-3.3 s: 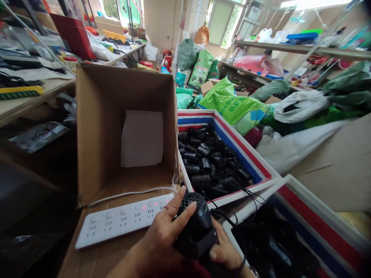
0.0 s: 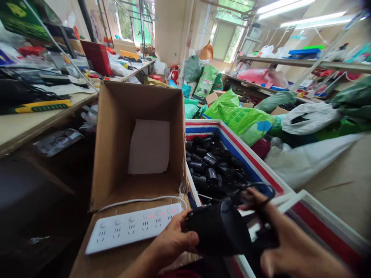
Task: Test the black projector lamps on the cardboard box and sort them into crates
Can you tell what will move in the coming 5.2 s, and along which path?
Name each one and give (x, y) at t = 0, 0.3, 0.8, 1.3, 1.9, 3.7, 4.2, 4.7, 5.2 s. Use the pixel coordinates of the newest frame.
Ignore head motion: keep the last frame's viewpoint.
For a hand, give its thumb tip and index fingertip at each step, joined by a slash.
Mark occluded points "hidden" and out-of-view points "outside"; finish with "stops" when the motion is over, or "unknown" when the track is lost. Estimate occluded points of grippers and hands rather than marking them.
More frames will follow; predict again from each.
black projector lamp: (219, 229) (202, 225) (175, 198) (152, 177) (148, 180) (143, 192) (155, 192) (167, 205) (174, 210)
left hand: (199, 241)/(204, 216) (192, 230)/(182, 221) (162, 214)/(154, 205) (130, 201)/(125, 194) (124, 202)/(118, 195) (125, 203)/(121, 190) (137, 206)/(134, 197) (149, 221)/(153, 209) (172, 234)/(147, 191)

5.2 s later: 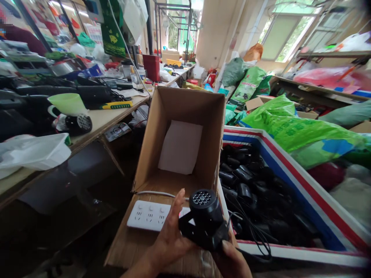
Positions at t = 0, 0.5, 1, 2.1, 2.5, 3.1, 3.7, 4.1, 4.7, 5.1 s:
black projector lamp: (207, 218) (225, 227) (213, 232) outside hidden hidden hidden hidden hidden hidden
black projector lamp: hidden hidden hidden hidden hidden (239, 194) (232, 231) (217, 212) (225, 218) (204, 186)
left hand: (205, 241)/(183, 190) (224, 271)/(209, 201) (221, 252)/(207, 199) (214, 231)/(209, 205) (204, 218)/(196, 198) unknown

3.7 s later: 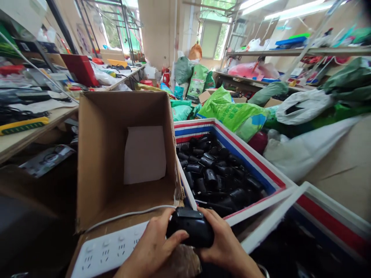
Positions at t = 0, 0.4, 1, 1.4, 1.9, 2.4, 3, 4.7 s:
black projector lamp: (190, 227) (178, 214) (185, 216) (156, 195) (143, 203) (137, 205) (139, 199) (144, 218)
left hand: (183, 229)/(182, 216) (173, 235)/(176, 220) (168, 229)/(167, 218) (127, 221)/(122, 205) (110, 226)/(106, 213) (109, 223)/(106, 211) (113, 220)/(107, 210) (120, 241)/(115, 227)
right hand: (200, 249)/(194, 208) (183, 230)/(187, 198) (196, 233)/(193, 217) (191, 215)/(190, 215) (161, 224)/(162, 224) (163, 231)/(157, 233) (164, 226)/(165, 224) unknown

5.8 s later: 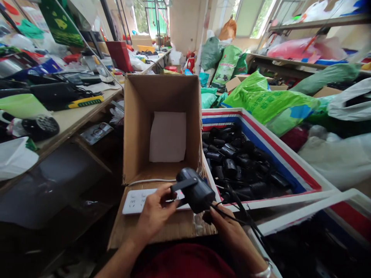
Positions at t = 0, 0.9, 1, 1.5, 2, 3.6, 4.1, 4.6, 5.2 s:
black projector lamp: (195, 190) (169, 171) (170, 171) (166, 181) (167, 178) outside hidden hidden hidden
black projector lamp: hidden hidden hidden hidden hidden hidden hidden (340, 275) (287, 235)
left hand: (180, 200)/(177, 188) (156, 182)/(149, 175) (156, 182)/(149, 175) (158, 190)/(155, 180) (162, 193)/(159, 184) (241, 252)/(227, 231) (231, 244)/(220, 228) (220, 237)/(210, 224) (266, 244)/(245, 204)
right hand: (209, 210)/(204, 206) (185, 197)/(183, 197) (185, 197)/(183, 197) unknown

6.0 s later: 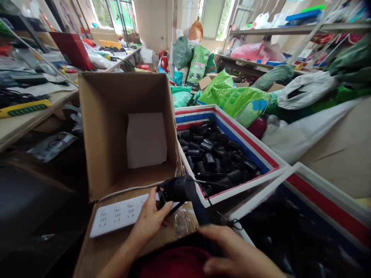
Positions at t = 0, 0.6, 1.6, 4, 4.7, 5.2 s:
black projector lamp: (179, 190) (177, 182) (82, 168) (147, 174) (170, 187) (172, 193)
left hand: (173, 200)/(165, 189) (164, 197)/(154, 187) (77, 195)/(77, 189) (121, 184)/(120, 176) (154, 208)/(160, 193) (162, 216)/(150, 186)
right hand: (207, 261)/(197, 226) (224, 212)/(220, 208) (174, 192)/(171, 194) (165, 197)/(165, 199) (177, 204)/(182, 177) (178, 209)/(182, 182)

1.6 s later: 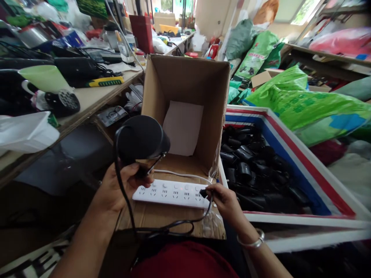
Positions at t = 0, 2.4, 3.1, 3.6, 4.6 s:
black projector lamp: (143, 142) (189, 165) (210, 186) (215, 195) (299, 251)
left hand: (143, 166)/(141, 160) (173, 168)/(168, 159) (191, 200)/(200, 189) (201, 213)/(199, 180) (285, 261)/(280, 219)
right hand: (210, 192)/(207, 193) (198, 192)/(196, 193) (215, 207)/(221, 180) (217, 213)/(223, 186) outside/(292, 265)

